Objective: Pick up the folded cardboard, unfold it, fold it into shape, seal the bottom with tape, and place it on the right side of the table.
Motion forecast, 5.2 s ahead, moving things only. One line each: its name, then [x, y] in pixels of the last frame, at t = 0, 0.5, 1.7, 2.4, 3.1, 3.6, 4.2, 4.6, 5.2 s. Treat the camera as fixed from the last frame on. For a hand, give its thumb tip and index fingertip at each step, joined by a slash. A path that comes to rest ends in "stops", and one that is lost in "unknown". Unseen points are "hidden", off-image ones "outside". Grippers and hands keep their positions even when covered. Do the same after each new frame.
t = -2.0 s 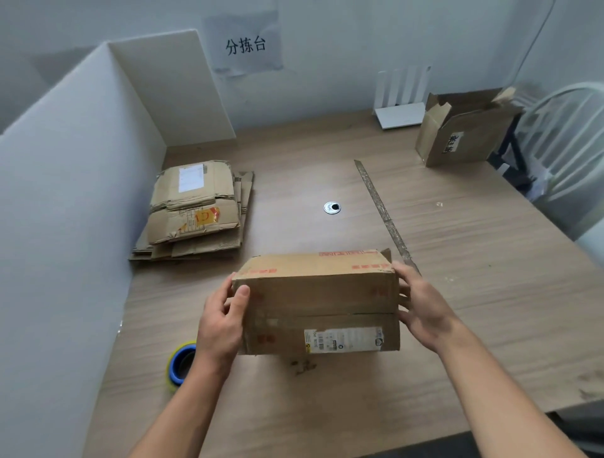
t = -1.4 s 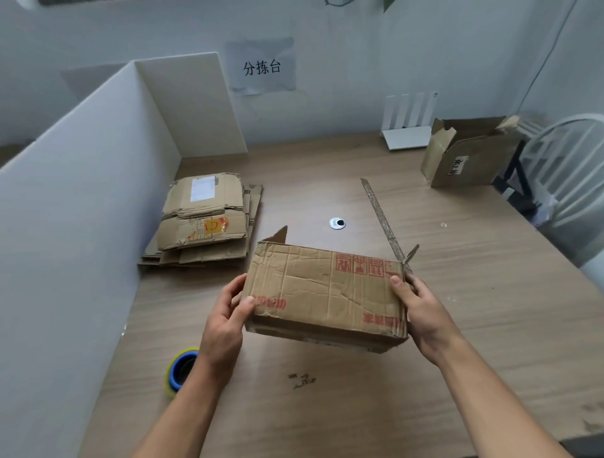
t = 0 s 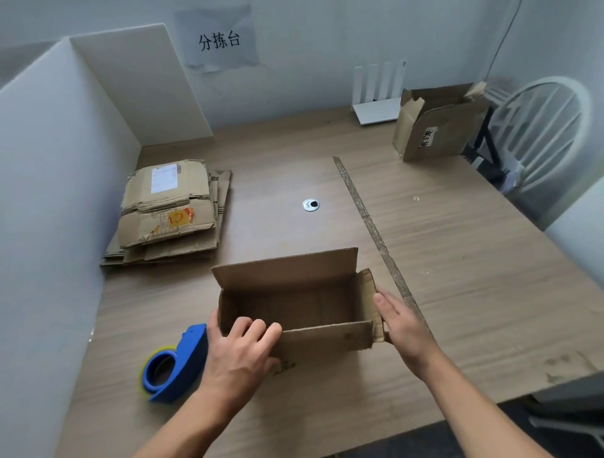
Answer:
cardboard box with red print: [297, 307] [293, 298] [290, 296] [349, 246] [388, 174] [364, 139] [368, 139] [374, 136] [374, 136]
left hand: [266, 371]/[267, 330] [263, 337]/[265, 338] [241, 339]/[231, 319] [257, 296]/[251, 268] [314, 181]/[316, 167] [321, 167]/[321, 157] [338, 169]/[331, 172] [312, 179]/[309, 170] [178, 224]/[174, 217]
right hand: [375, 298]/[371, 286] [351, 265]/[348, 270] [333, 323]/[350, 283] [380, 282]/[433, 244] [416, 184]/[445, 158] [388, 140]/[409, 119] [394, 144]/[413, 141] [374, 155]/[374, 159] [213, 208]/[221, 203]

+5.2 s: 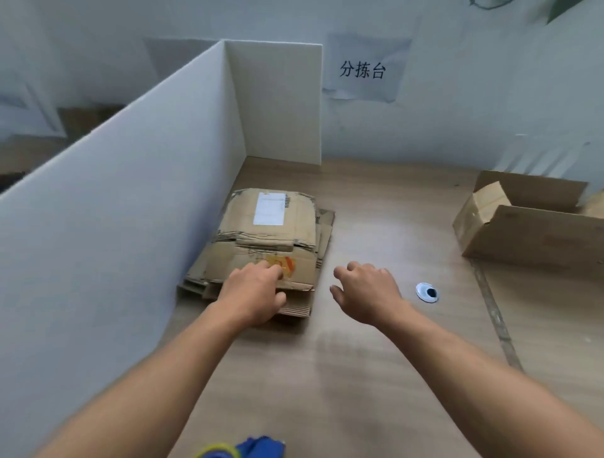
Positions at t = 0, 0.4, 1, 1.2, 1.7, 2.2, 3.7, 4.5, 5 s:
small cardboard box with white label: [266, 236] [271, 236] [287, 240] [297, 248] [383, 410] outside outside outside outside
left hand: [285, 291]/[281, 275] [233, 283]/[234, 252] [218, 278]/[211, 251] [224, 287]/[212, 253] outside/[274, 352] outside outside outside outside
right hand: [331, 282]/[339, 275] [267, 283]/[271, 253] [295, 276]/[288, 260] [337, 268]/[330, 246] outside outside outside outside outside

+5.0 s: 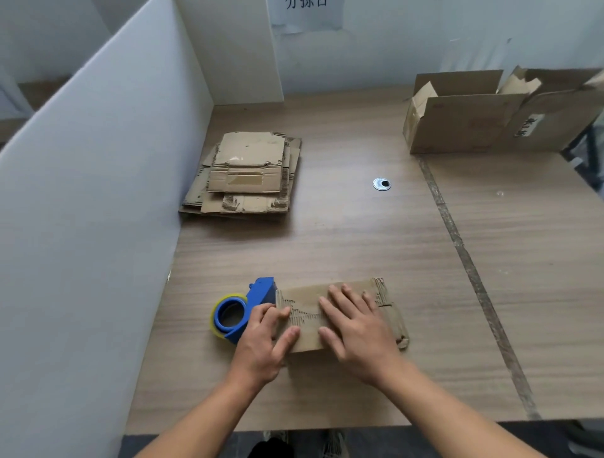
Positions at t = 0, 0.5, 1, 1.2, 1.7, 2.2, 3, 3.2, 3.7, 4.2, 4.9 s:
small cardboard box with white label: [335, 318] [326, 318] [328, 316] [338, 317] [368, 322] [386, 325] [386, 325] [386, 325] [386, 325] [386, 325] [349, 321]
blue tape dispenser: [242, 310] [249, 304] [252, 283] [282, 282] [312, 314] [319, 314] [317, 314] [319, 313] [319, 314] [318, 313] [292, 314]
left hand: [296, 327]/[289, 312] [258, 319]/[248, 283] [253, 285]/[242, 255] [276, 299]/[274, 259] [308, 342]/[325, 309] [316, 342]/[330, 308] [311, 351]/[328, 312] [317, 345]/[329, 310] [318, 343]/[329, 310] [319, 342]/[331, 309] [283, 320]/[308, 284]
right hand: [325, 325]/[327, 300] [326, 327]/[323, 303] [323, 327]/[321, 300] [330, 314]/[328, 285] [349, 311]/[346, 277] [355, 304]/[358, 310] [403, 295]/[417, 302] [399, 297]/[411, 303] [388, 299]/[403, 292] [395, 303]/[391, 274] [367, 342]/[348, 284]

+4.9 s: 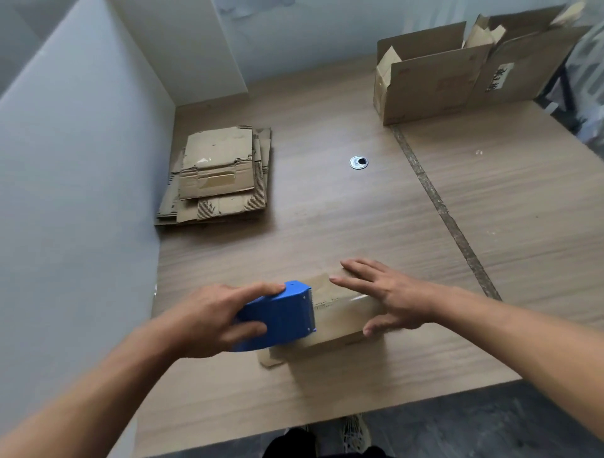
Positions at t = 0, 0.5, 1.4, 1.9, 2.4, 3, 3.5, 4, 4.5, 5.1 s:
small cardboard box with white label: [330, 316] [309, 311] [307, 313] [310, 314] [322, 310] [322, 310] [331, 310] [329, 309] [327, 308] [323, 295]
blue tape dispenser: [274, 317] [203, 321] [189, 332] [218, 335] [216, 343] [220, 341] [229, 343] [233, 347] [244, 335] [225, 334]
left hand: [265, 325]/[286, 284] [205, 319]/[227, 291] [193, 331]/[209, 312] [224, 334]/[235, 316] [224, 338]/[235, 321] [227, 335]/[238, 316] [237, 339]/[245, 317] [238, 341]/[246, 320] [257, 317]/[254, 310] [227, 324]/[225, 295]
right hand: [359, 330]/[331, 275] [360, 331]/[328, 295] [360, 331]/[315, 291] [361, 333]/[328, 266] [255, 378]/[271, 340] [397, 307]/[416, 272] [342, 330]/[342, 306] [327, 315]/[337, 278] [327, 319]/[334, 280] [303, 331]/[285, 282]

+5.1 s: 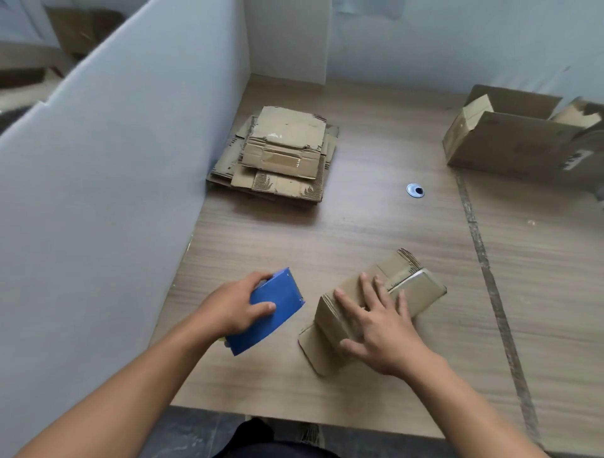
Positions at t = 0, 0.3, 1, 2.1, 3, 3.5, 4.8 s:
blue tape dispenser: [265, 311] [274, 310] [295, 295] [312, 348] [314, 358] stops
left hand: [271, 302]/[273, 274] [274, 307]/[276, 272] [294, 316]/[301, 283] [310, 354]/[336, 311] [320, 353]/[343, 322] [320, 349]/[337, 330] [330, 351]/[335, 328]
right hand: [342, 334]/[337, 282] [343, 350]/[348, 309] [359, 343]/[347, 304] [448, 318]/[451, 332] [437, 329]/[450, 345] [408, 332]/[405, 348] [401, 345]/[399, 336]

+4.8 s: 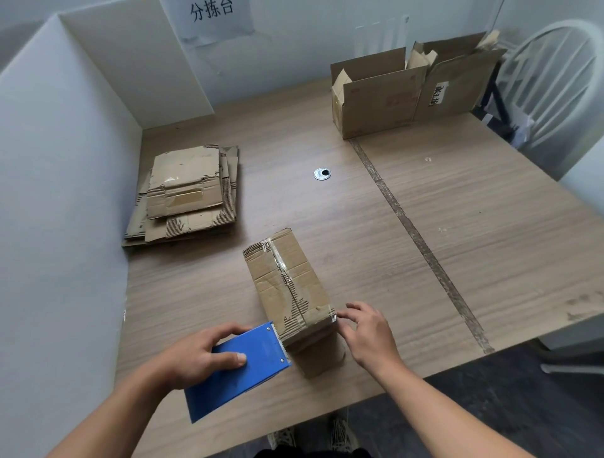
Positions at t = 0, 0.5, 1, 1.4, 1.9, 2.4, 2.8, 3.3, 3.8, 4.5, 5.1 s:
blue tape dispenser: [236, 369] [237, 370] [236, 369] [239, 368] [240, 369] [225, 373] [216, 386] [240, 374] [237, 388] [229, 369] [211, 362]
left hand: [246, 357]/[256, 332] [247, 358]/[255, 335] [246, 358]/[255, 335] [248, 356]/[255, 334] [247, 359]/[256, 334] [229, 367]/[243, 338] [223, 377]/[236, 356] [248, 360]/[256, 342] [244, 363]/[239, 364] [228, 347]/[227, 334] [226, 357]/[211, 326]
right hand: [335, 319]/[335, 310] [334, 318]/[331, 302] [327, 316]/[329, 308] [330, 318]/[337, 306] [299, 333]/[282, 307] [293, 333]/[277, 310] [296, 327]/[278, 308] [295, 327]/[276, 308] [288, 355]/[280, 315] [288, 341]/[275, 312] [290, 338]/[273, 313]

